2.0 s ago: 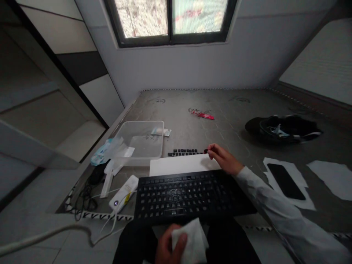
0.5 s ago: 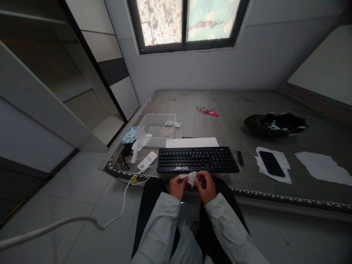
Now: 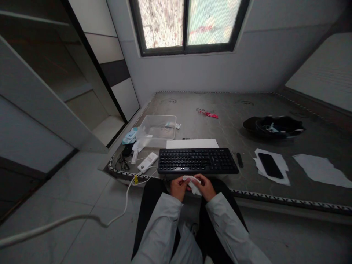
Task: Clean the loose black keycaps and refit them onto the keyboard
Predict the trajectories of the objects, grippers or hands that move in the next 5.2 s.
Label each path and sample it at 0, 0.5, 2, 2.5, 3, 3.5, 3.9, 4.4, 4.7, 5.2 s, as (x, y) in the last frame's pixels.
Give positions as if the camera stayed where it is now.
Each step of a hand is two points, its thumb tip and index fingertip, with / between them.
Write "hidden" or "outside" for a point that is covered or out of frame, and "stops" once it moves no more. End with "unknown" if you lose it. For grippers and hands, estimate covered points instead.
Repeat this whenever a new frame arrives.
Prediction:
white cleaning wipe: (193, 184) (187, 183) (190, 180) stops

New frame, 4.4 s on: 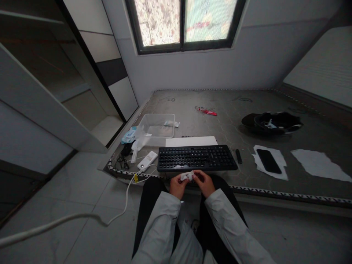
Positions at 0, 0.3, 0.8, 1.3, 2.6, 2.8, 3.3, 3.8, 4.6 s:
white cleaning wipe: (187, 176) (189, 178) (187, 177) (186, 176) (191, 179) (192, 180) (193, 183) (191, 179) (188, 178)
right hand: (193, 175)/(192, 173) (192, 177)/(193, 172) (193, 176)/(190, 174) (192, 177)/(190, 175) (196, 174)/(195, 173) (198, 174)/(197, 172) (199, 177)/(196, 173) (195, 182)/(194, 180) (195, 180)/(193, 178)

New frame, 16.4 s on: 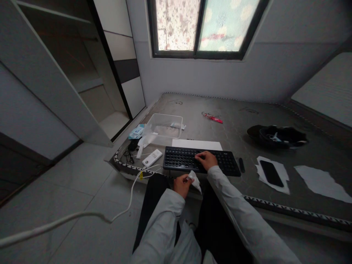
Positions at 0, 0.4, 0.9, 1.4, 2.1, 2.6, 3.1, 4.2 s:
left hand: (193, 180)/(194, 178) (190, 178)/(190, 177) (188, 179)/(188, 177) (190, 179)/(190, 178) (187, 179)/(190, 176) (188, 176)/(191, 179) (186, 177)/(190, 181) (196, 172)/(194, 173)
right hand: (196, 157)/(196, 156) (194, 156)/(196, 155) (193, 156)/(195, 155) (194, 157)/(196, 157) (192, 183)/(191, 181) (197, 184)/(198, 180) (198, 186)/(199, 179) (227, 173)/(222, 173)

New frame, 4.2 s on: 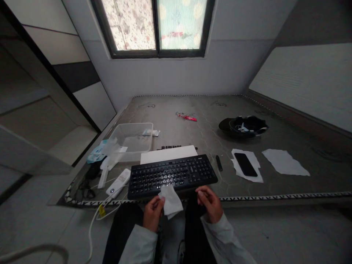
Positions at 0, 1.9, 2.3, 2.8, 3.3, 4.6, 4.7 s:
white cleaning wipe: (171, 201) hidden (169, 200) (163, 215) (161, 218) (160, 209) (159, 210)
black keycap: hidden (180, 145) (175, 147) (162, 210) (160, 213) hidden hidden
right hand: (200, 192)/(196, 192) (182, 145)/(182, 144) (174, 148)/(176, 148) (165, 211)/(167, 208) (160, 219)/(164, 216) (160, 217)/(159, 206) (160, 216)/(159, 209)

